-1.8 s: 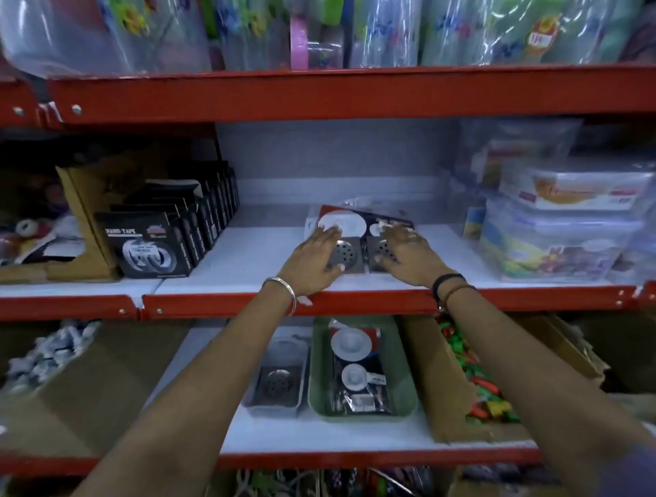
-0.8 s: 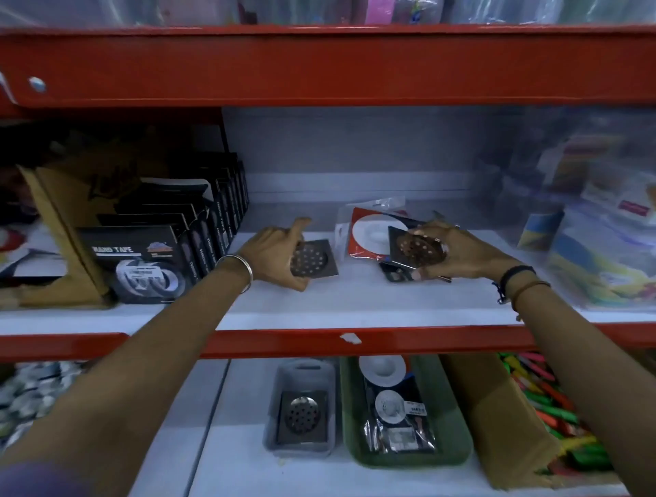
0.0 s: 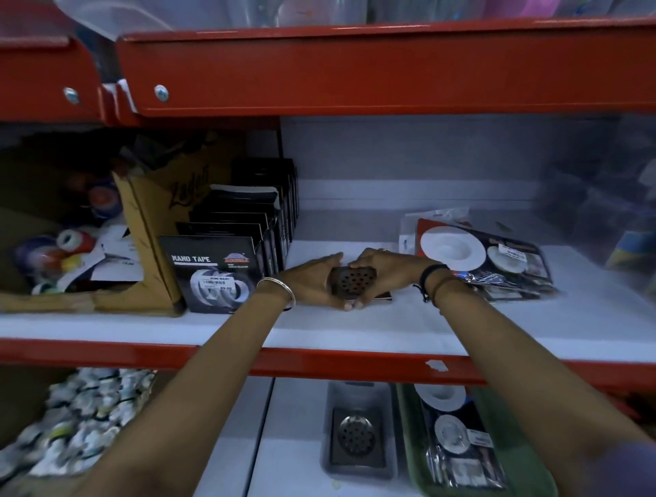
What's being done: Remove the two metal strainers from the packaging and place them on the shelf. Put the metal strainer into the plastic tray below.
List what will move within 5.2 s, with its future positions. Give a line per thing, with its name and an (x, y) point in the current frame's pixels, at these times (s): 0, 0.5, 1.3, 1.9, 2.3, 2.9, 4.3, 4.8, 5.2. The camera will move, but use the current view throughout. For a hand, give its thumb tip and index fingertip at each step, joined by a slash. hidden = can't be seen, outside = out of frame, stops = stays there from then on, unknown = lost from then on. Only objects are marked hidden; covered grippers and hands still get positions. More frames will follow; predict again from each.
square metal strainer: (354, 281) (361, 282) (361, 282) (361, 282) (361, 282) (360, 286) (374, 296) stops
red and black sink strainer packet: (482, 257) (482, 257) (478, 237) (488, 273) (514, 287) stops
left hand: (355, 308)/(341, 250) (374, 295)/(349, 226) (461, 240)/(426, 241) (474, 284)/(450, 279) (523, 315)/(470, 289) (333, 322)/(319, 282) (329, 319)/(315, 278) (328, 318)/(315, 276) (330, 321)/(316, 282)
right hand: (355, 307)/(351, 285) (372, 256)/(380, 226) (510, 232)/(510, 247) (508, 282)/(521, 293) (548, 307)/(564, 306) (376, 305)/(377, 266) (353, 468)/(359, 410) (359, 460)/(362, 422) (395, 323)/(388, 289)

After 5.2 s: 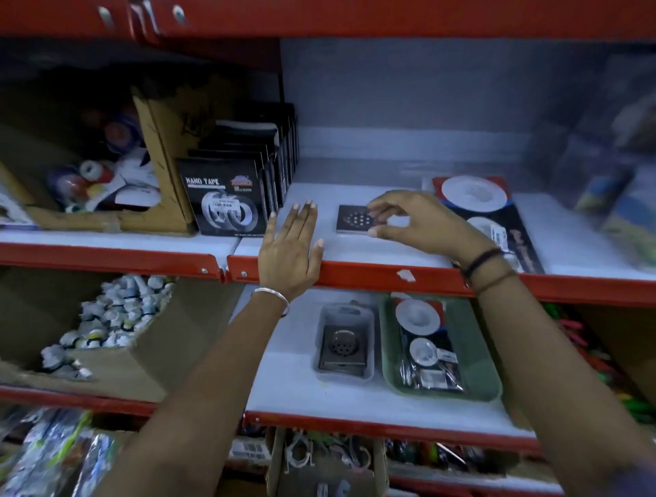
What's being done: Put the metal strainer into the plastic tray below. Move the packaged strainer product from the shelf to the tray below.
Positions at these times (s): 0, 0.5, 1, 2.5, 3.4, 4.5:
square metal strainer: (358, 219) (357, 220) (374, 334) (353, 358) stops
red and black sink strainer packet: (484, 220) (484, 220) (484, 220) (482, 222) (507, 290) (462, 366)
left hand: (319, 238)/(309, 208) (320, 240)/(307, 201) (317, 238)/(301, 203) (450, 227)/(431, 225) (473, 364)/(463, 372) (450, 362)/(451, 349)
right hand: (371, 235)/(368, 210) (351, 237)/(366, 225) (385, 372)/(357, 328) (512, 233)/(521, 221) (568, 333)/(589, 344) (495, 343)/(487, 337)

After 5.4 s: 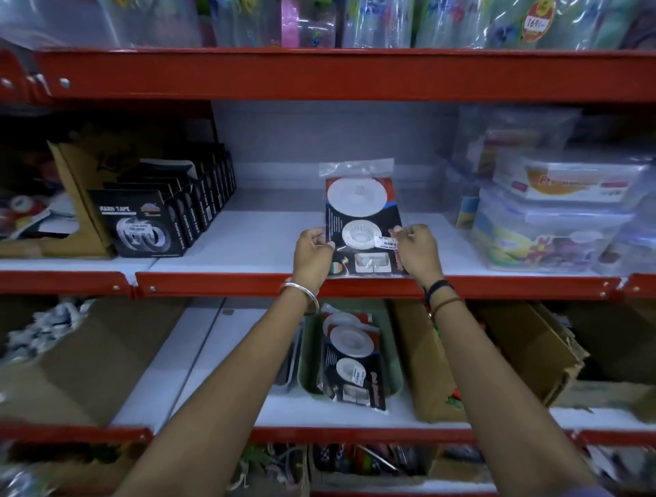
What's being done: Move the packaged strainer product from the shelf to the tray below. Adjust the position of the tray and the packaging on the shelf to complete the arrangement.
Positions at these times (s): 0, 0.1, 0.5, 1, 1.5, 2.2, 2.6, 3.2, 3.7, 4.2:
square metal strainer: (267, 366) (267, 366) (267, 366) (267, 366) (267, 366) (271, 365) (276, 372) (286, 380) (280, 380) (275, 380)
red and black sink strainer packet: (362, 221) (356, 239) (344, 369) (357, 387) (350, 347) (350, 348) (350, 348) (350, 348) (345, 343) (349, 343)
small grey plastic tray: (288, 359) (288, 359) (288, 359) (288, 359) (288, 359) (268, 344) (268, 350) (272, 353) (265, 346) (268, 350)
left hand: (329, 244)/(325, 233) (321, 268)/(318, 254) (307, 415)/(297, 406) (325, 416)/(317, 401) (334, 383)/(329, 365) (252, 381)/(257, 349) (254, 379)/(265, 339) (255, 373)/(266, 340) (286, 341)/(282, 328) (331, 358)/(329, 360)
right hand: (398, 225)/(400, 237) (397, 246)/(396, 263) (391, 390)/(393, 402) (395, 415)/(400, 406) (373, 374)/(377, 361) (274, 382)/(275, 348) (270, 385)/(275, 340) (278, 380)/(285, 342) (333, 337)/(349, 328) (363, 348)/(369, 365)

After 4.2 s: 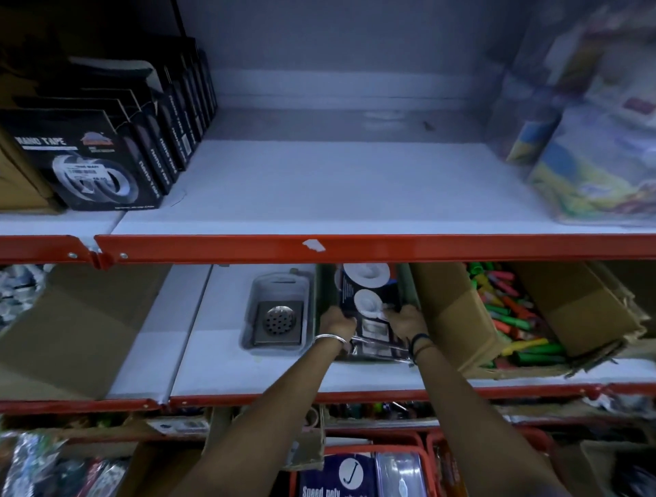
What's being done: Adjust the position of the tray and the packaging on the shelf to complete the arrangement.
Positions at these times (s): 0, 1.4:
red and black sink strainer packet: (369, 301) (368, 334)
small grey plastic tray: (278, 313) (275, 352)
green plastic tray: (369, 305) (376, 341)
left hand: (351, 321)/(347, 321) (271, 417)/(280, 386)
right hand: (385, 307)/(390, 324) (357, 399)/(360, 398)

